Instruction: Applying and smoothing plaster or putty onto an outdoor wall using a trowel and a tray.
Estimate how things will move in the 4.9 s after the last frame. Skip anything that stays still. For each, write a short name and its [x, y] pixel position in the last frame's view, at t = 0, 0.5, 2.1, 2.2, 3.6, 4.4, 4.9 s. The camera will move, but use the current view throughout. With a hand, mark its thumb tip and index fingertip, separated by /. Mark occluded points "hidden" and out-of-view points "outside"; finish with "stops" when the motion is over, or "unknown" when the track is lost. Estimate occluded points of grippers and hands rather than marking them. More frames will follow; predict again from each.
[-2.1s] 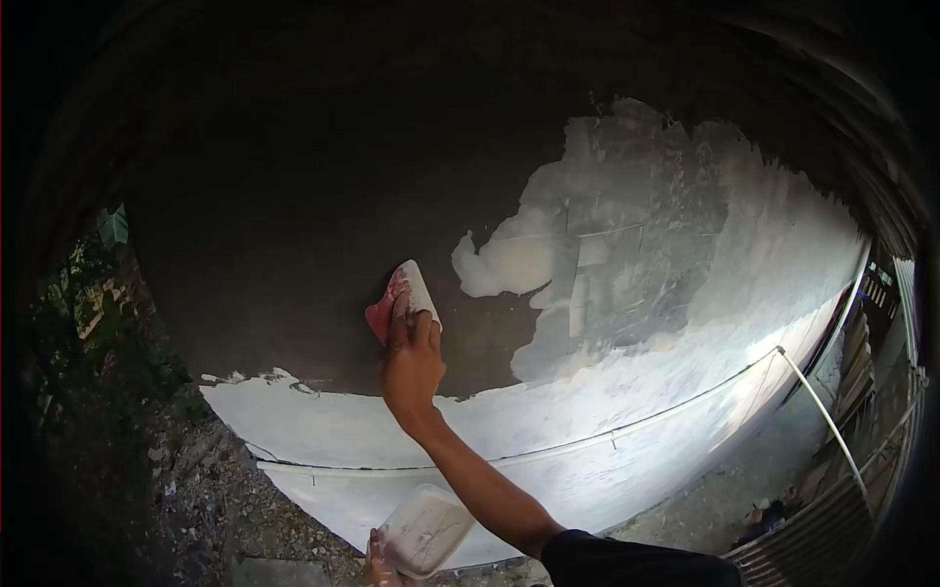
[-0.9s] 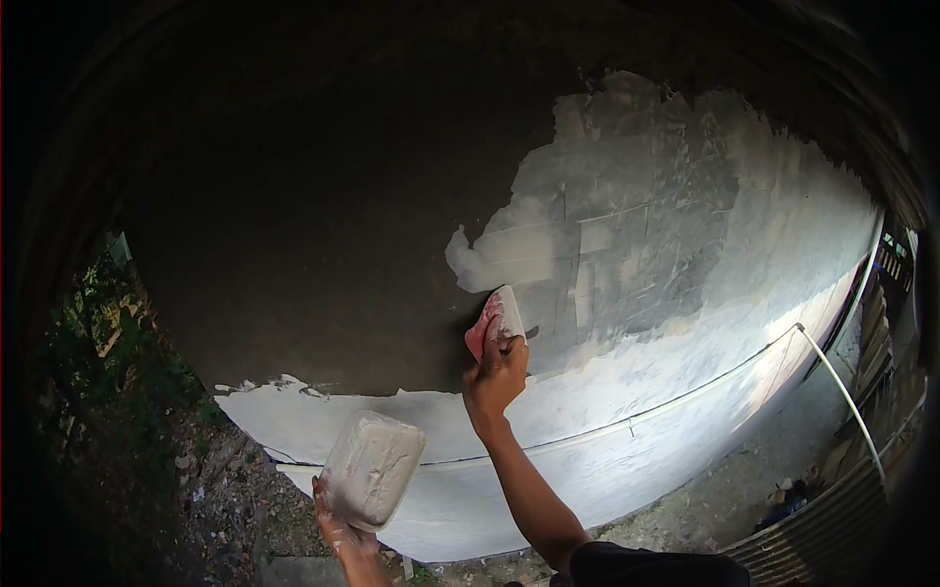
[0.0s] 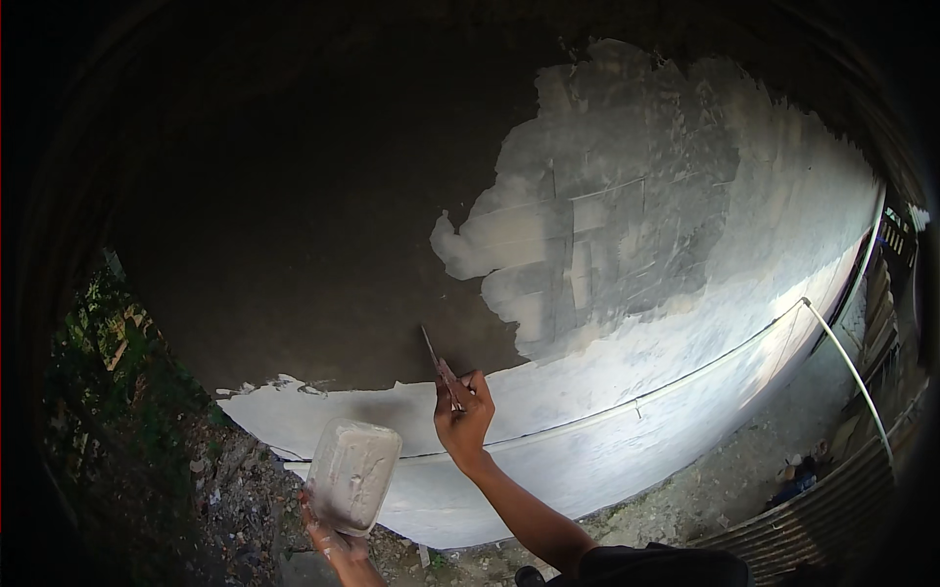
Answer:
red plastic putty scraper: [439, 365] [448, 468] [242, 361] [234, 359] [245, 342] [196, 312] [320, 498]
rectangular plastic putty tray: [354, 475] [440, 490] [304, 448] [297, 450] [294, 487] [304, 476] [342, 505]
left hand: [298, 500]/[313, 479] [378, 483]/[393, 481] [271, 485]/[273, 472] [265, 484]/[266, 472] [270, 517]/[275, 507] [276, 517]/[281, 508] [302, 534]/[307, 526]
right hand: [450, 394]/[449, 362] [472, 468]/[461, 455] [254, 377]/[257, 361] [242, 371]/[242, 353] [266, 359]/[266, 353] [216, 352]/[215, 347] [317, 466]/[311, 472]

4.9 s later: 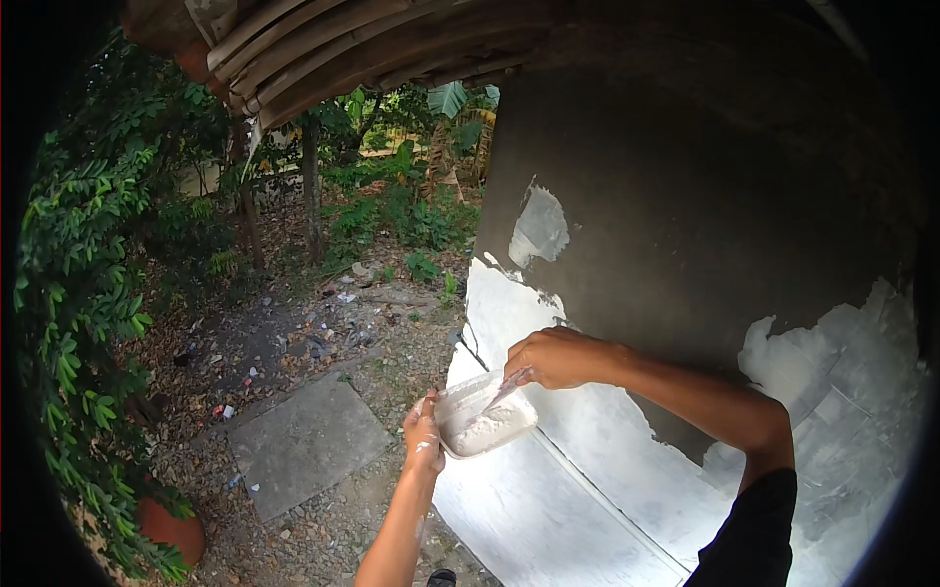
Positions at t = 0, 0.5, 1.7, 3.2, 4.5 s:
red plastic putty scraper: [496, 396] [497, 436] [517, 125] [511, 108] [518, 105]
rectangular plastic putty tray: [486, 415] [494, 443] [503, 314] [491, 339] [505, 347]
left hand: [433, 397]/[442, 397] [443, 421]/[452, 419] [452, 293]/[461, 295] [444, 319]/[452, 320] [454, 330]/[462, 329]
right hand: [526, 378]/[514, 376] [512, 442]/[500, 432] [517, 142]/[519, 142] [523, 120]/[524, 119] [536, 115]/[538, 113]

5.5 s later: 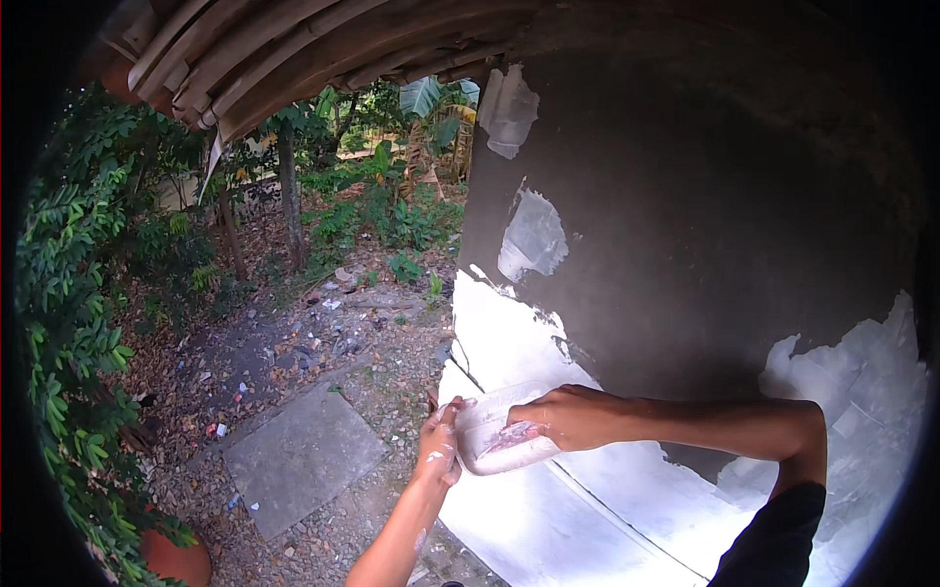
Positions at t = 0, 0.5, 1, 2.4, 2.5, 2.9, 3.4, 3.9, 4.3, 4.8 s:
red plastic putty scraper: [510, 437] [523, 471] [512, 354] [484, 252] [508, 264] [465, 244] [507, 271] [525, 238] [477, 206] [469, 198]
rectangular plastic putty tray: [504, 433] [518, 459] [510, 437] [452, 430] [454, 428] [465, 423] [466, 433] [446, 447] [459, 429] [463, 390]
left hand: [452, 407]/[464, 405] [465, 431]/[478, 429] [451, 415]/[463, 411] [398, 418]/[405, 419] [401, 419]/[411, 418] [411, 415]/[419, 412] [415, 424]/[422, 422] [395, 438]/[404, 435] [401, 420]/[409, 418] [403, 383]/[414, 381]
right hand: [540, 435]/[517, 425] [551, 467]/[530, 459] [515, 364]/[508, 348] [489, 288]/[493, 284] [512, 294]/[516, 291] [468, 281]/[471, 276] [498, 301]/[502, 297] [524, 277]/[528, 272] [473, 247]/[477, 244] [473, 239]/[476, 235]

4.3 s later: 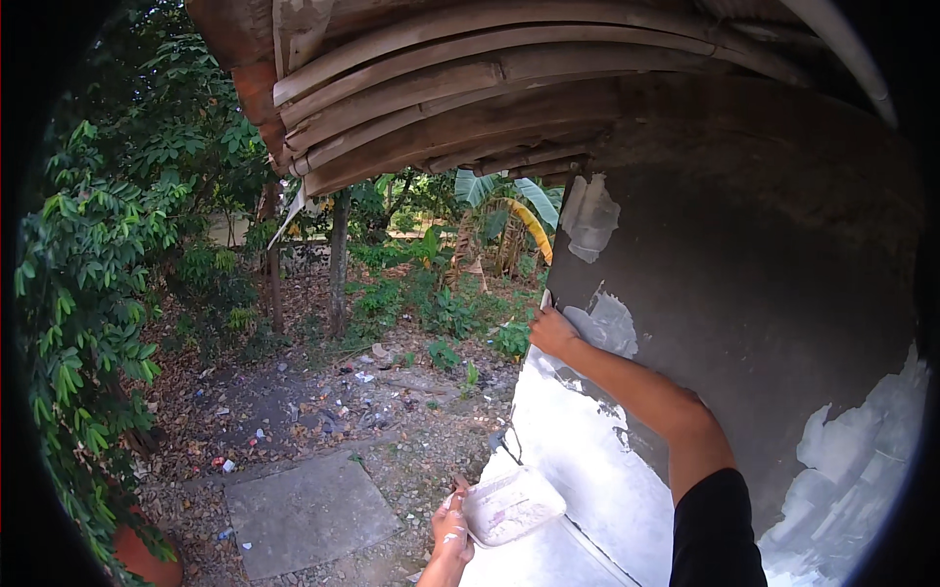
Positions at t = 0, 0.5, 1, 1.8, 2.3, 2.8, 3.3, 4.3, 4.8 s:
red plastic putty scraper: [545, 302] [541, 294] [561, 333] [564, 373] [603, 369] [578, 350] [533, 286] [615, 552] [629, 574]
rectangular plastic putty tray: [513, 506] [526, 470] [493, 495] [510, 506] [519, 515] [526, 501] [520, 507] [597, 559] [597, 574]
left hand: [457, 494]/[464, 493] [469, 459]/[479, 459] [439, 487]/[448, 487] [453, 499]/[461, 498] [463, 508]/[470, 505] [469, 491]/[477, 488] [468, 494]/[475, 488] [556, 527]/[566, 526] [559, 543]/[569, 541]
right hand: [539, 340]/[542, 338] [541, 333]/[544, 330] [566, 363]/[569, 362] [572, 398]/[576, 398] [596, 407]/[601, 406] [570, 389]/[574, 388] [533, 308]/[536, 310] [639, 555]/[623, 546] [642, 579]/[630, 570]

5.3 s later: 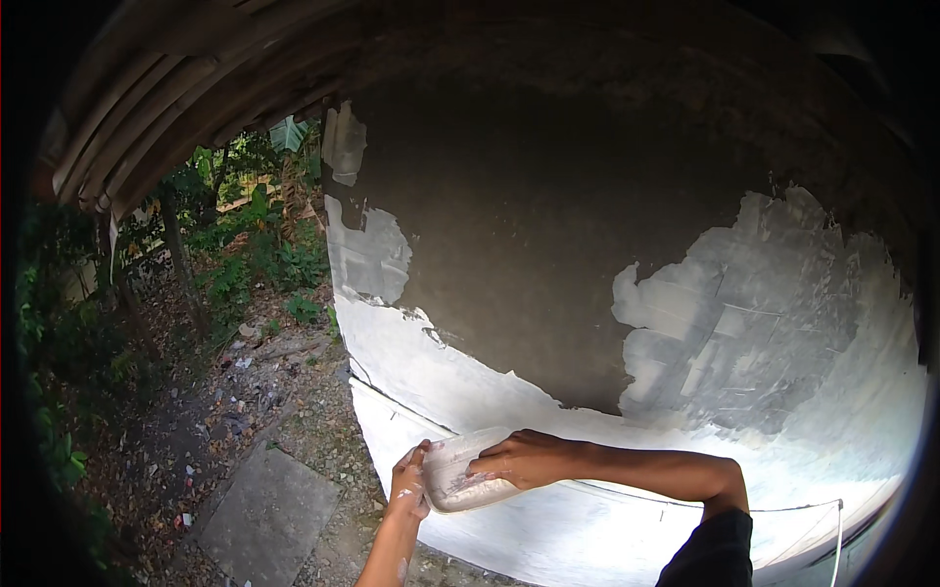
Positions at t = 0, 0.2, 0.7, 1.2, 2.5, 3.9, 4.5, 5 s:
red plastic putty scraper: [477, 473] [473, 426] [362, 239] [341, 193] [347, 192] [346, 187] [353, 208] [505, 247]
rectangular plastic putty tray: [470, 473] [467, 459] [395, 338] [380, 381] [370, 397] [364, 402] [398, 394] [431, 392]
left hand: [418, 450]/[429, 443] [411, 437]/[419, 432] [342, 334]/[350, 331] [327, 378]/[336, 375] [322, 395]/[331, 393] [317, 400]/[325, 398] [346, 395]/[353, 390] [377, 387]/[388, 383]
right hand: [492, 474]/[476, 469] [481, 434]/[466, 420] [370, 231]/[366, 232] [357, 209]/[360, 203] [358, 187]/[359, 185] [359, 207]/[361, 202] [359, 238]/[361, 235] [535, 286]/[528, 270]

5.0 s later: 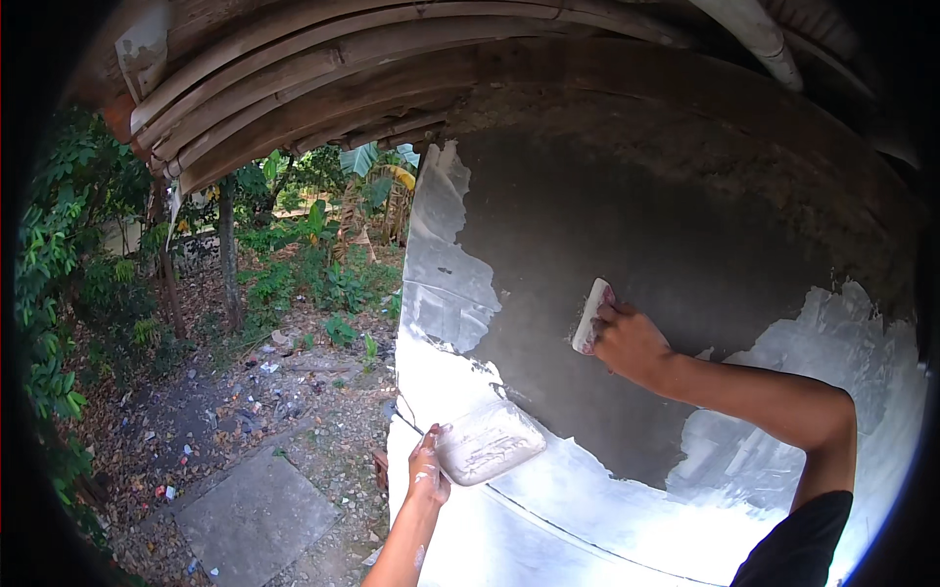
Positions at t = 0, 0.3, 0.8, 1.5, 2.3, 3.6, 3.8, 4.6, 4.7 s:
red plastic putty scraper: [593, 316] [607, 335] [434, 256] [536, 327] [417, 273] [589, 502] [572, 523] [572, 548] [580, 541]
rectangular plastic putty tray: [489, 443] [477, 455] [462, 467] [460, 462] [420, 497] [551, 526] [555, 545] stops
left hand: [436, 428]/[446, 426] [420, 439]/[435, 437] [407, 458]/[416, 454] [406, 451]/[415, 450] [364, 493]/[371, 488] [503, 493]/[510, 491] [517, 506]/[525, 504] [520, 515]/[528, 515] [521, 514]/[529, 514]
right hand: [615, 357]/[611, 341] [623, 366]/[619, 360] [430, 284]/[434, 283] [549, 358]/[549, 351] [409, 305]/[411, 300] [606, 510]/[586, 487] [588, 535]/[571, 517] [585, 556]/[578, 541] [589, 550]/[583, 534]

